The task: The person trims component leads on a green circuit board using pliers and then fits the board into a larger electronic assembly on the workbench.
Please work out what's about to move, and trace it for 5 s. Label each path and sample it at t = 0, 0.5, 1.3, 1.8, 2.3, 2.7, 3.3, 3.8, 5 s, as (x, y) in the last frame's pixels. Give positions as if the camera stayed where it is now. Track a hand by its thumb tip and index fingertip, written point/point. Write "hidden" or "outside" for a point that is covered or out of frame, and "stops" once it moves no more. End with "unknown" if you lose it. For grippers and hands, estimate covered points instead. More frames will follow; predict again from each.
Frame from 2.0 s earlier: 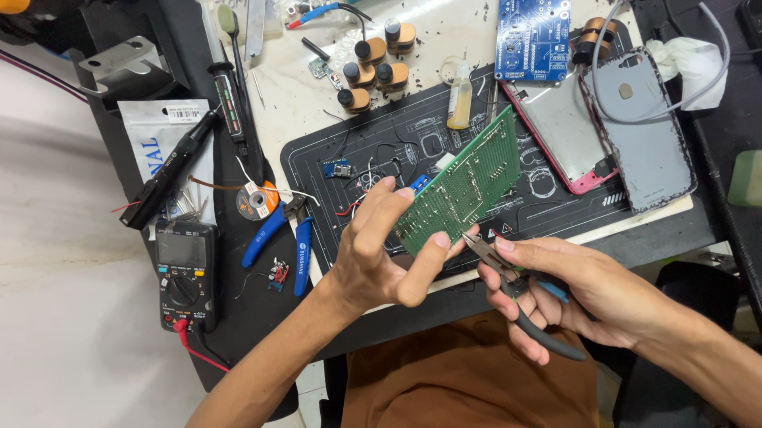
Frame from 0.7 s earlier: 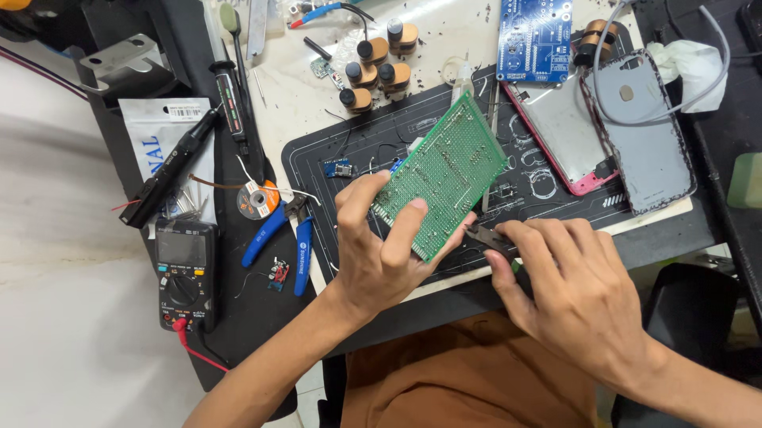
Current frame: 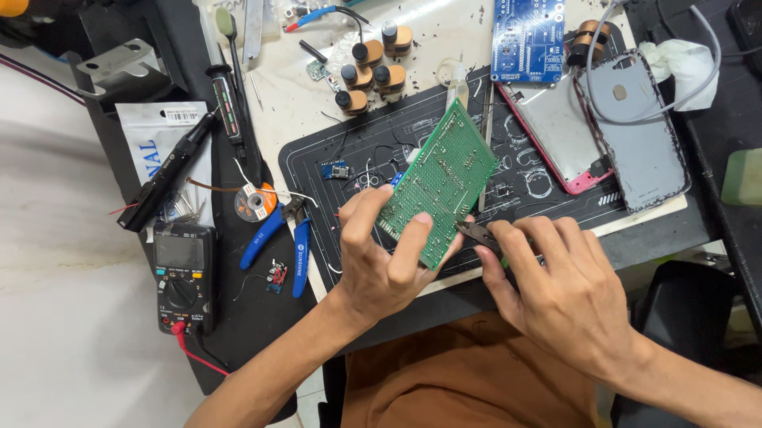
green circuit board with modules: (438, 184) (436, 183) (475, 202) (469, 198) (455, 197) (455, 199) (453, 195) (456, 192) (456, 189)
pliers with black and green handles: (493, 245) (489, 237) (620, 181) (606, 201) (524, 288) (529, 284) (537, 277) (527, 284) (526, 285)
left hand: (457, 227)/(421, 224) (457, 220)/(416, 217) (472, 273)/(428, 229) (473, 267)/(415, 202) (463, 246)/(424, 237) (457, 243)/(426, 251) (457, 241)/(424, 248) (445, 227)/(431, 247) (444, 225)/(430, 249)
right hand: (484, 252)/(496, 226) (487, 248)/(505, 239) (584, 202)/(583, 178) (566, 217)/(570, 190) (526, 253)/(503, 299) (533, 245)/(509, 291) (535, 234)/(526, 282) (525, 240)/(499, 286) (524, 241)/(499, 284)

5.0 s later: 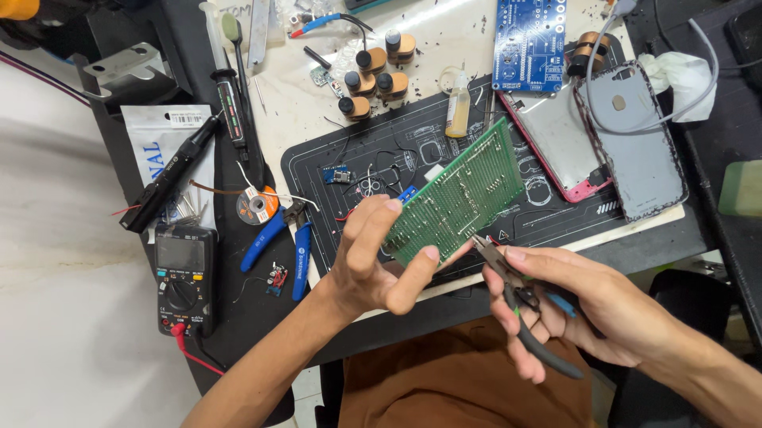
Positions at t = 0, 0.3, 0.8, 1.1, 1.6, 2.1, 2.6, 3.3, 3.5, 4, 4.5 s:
pliers with black and green handles: (524, 292) (520, 294) (526, 293) (533, 287) (522, 290) (528, 293) (538, 251) (516, 248) (514, 248) (605, 174) hidden
left hand: (444, 232)/(429, 256) (444, 233)/(429, 257) (443, 237)/(437, 263) (445, 234)/(430, 253) (434, 225)/(435, 250) (446, 233)/(441, 257) (467, 244)/(399, 212) (472, 262)/(413, 217) (472, 262)/(413, 217) (459, 248)/(422, 245) (454, 263)/(410, 224)
right hand: (522, 250)/(497, 291) (519, 250)/(490, 289) (519, 251)/(505, 294) (525, 243)/(518, 290) (520, 246)/(492, 285) (518, 253)/(504, 290) (543, 277)/(546, 253) (526, 268)/(530, 231) (525, 269)/(529, 232) (608, 181)/(617, 165) (502, 250)/(499, 218)

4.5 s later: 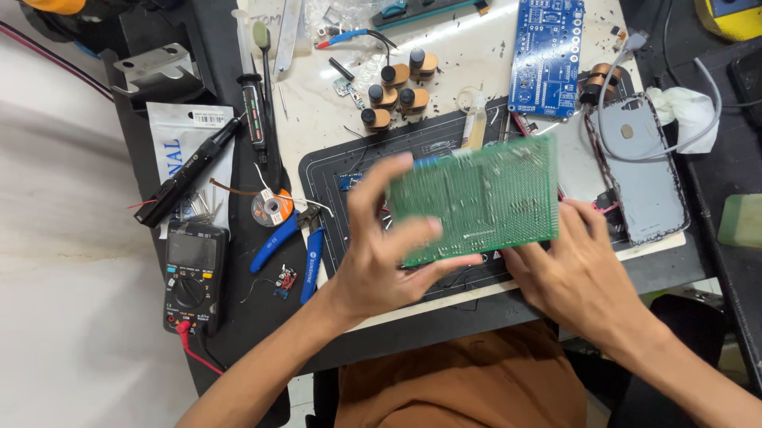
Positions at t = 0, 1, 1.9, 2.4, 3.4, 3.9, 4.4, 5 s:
green circuit board with modules: (474, 200) (486, 207) (484, 241) (484, 252) (516, 240) (512, 276) (511, 273) (497, 235)
left hand: (466, 268)/(431, 227) (373, 173)/(421, 169) (437, 228)/(450, 178) (428, 230)/(447, 198) (443, 265)/(438, 180) (475, 311)/(475, 258) (462, 294)/(462, 234) (439, 261)/(422, 155)
right hand: (509, 260)/(508, 228) (556, 236)/(545, 235) (552, 261)/(547, 249) (554, 265)/(546, 265) (549, 255)/(551, 231) (540, 275)/(528, 247) (543, 273)/(526, 249) (535, 282)/(515, 262)

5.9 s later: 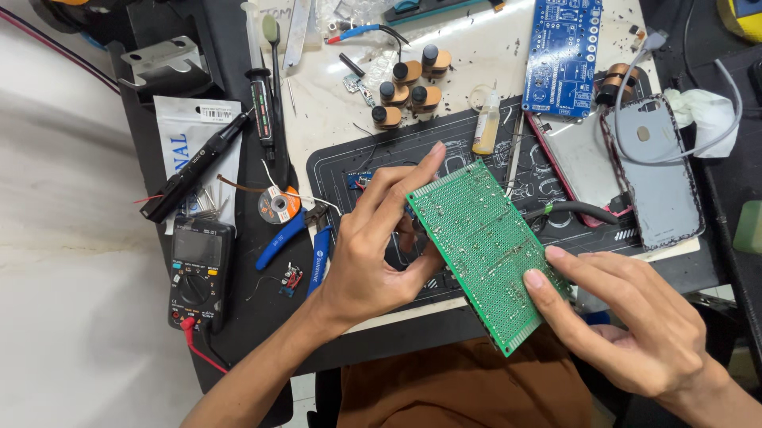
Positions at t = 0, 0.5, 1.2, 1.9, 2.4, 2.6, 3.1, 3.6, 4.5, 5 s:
green circuit board with modules: (488, 256) (524, 239) (529, 251) (529, 254) (526, 246) (523, 230) (511, 232) (504, 233) (532, 262) (526, 305)
left hand: (448, 244)/(442, 150) (468, 273)/(431, 235) (463, 281)/(419, 250) (462, 280)/(427, 246) (462, 279)/(425, 245) (462, 286)/(427, 246) (462, 286)/(430, 229) (458, 284)/(430, 219) (448, 232)/(436, 241) (440, 241)/(448, 245)
right hand: (551, 302)/(532, 274) (602, 268)/(591, 247) (608, 292)/(586, 275) (609, 300)/(588, 281) (609, 283)/(583, 267) (602, 253)/(583, 252) (581, 249)/(548, 242) (576, 249)/(541, 241) (581, 308)/(550, 284) (588, 343)/(539, 355)

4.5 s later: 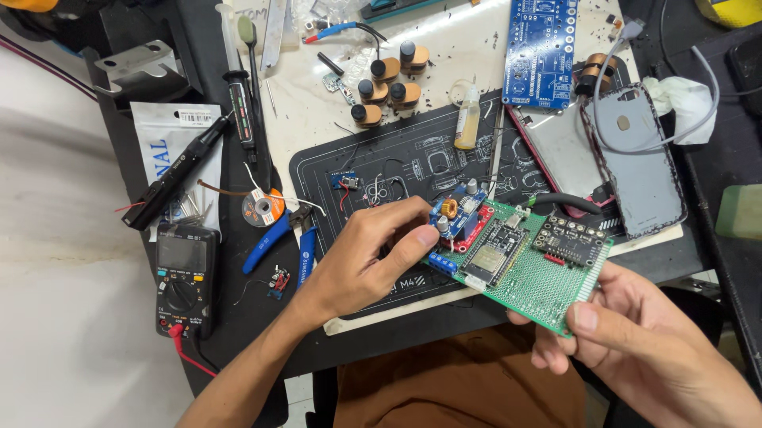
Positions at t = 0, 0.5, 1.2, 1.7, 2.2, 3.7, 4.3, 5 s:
green circuit board with modules: (519, 258) (514, 302) (507, 318) (505, 320) (484, 307) (472, 264) (485, 298) (482, 303)
left hand: (433, 231)/(422, 239) (425, 240)/(435, 243) (420, 247)/(438, 249) (418, 248)/(446, 245) (405, 267)/(454, 224) (432, 281)/(443, 223) (442, 308)/(464, 253) (403, 376)/(448, 300)
right hand: (569, 301)/(539, 278) (576, 337)/(529, 350) (555, 373)/(531, 359) (549, 382)/(524, 362) (536, 395)/(512, 364) (560, 320)/(602, 254) (559, 344)/(533, 302) (559, 282)/(512, 264)

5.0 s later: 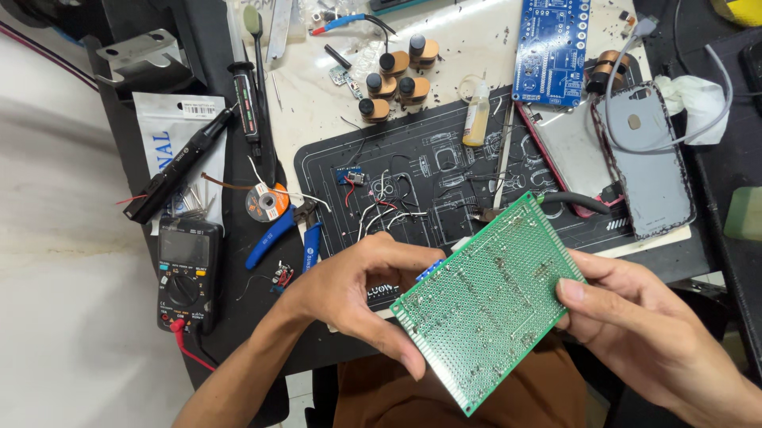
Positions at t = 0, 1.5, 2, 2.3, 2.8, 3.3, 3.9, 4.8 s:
green circuit board with modules: (488, 303) (512, 299) (508, 263) (485, 275) (472, 257) (469, 256) (513, 253) (507, 271)
left hand: (408, 376)/(455, 299) (409, 341)/(457, 293) (455, 290)/(476, 251) (441, 248)/(436, 145) (429, 237)/(445, 174) (430, 239)/(444, 179) (444, 280)/(405, 267) (435, 325)/(394, 288)
right hand: (567, 284)/(518, 264) (587, 327)/(558, 288) (579, 288)/(550, 256) (531, 321)/(509, 307) (527, 299)/(487, 299) (521, 305)/(483, 304) (580, 289)/(559, 269) (586, 287)/(549, 245)

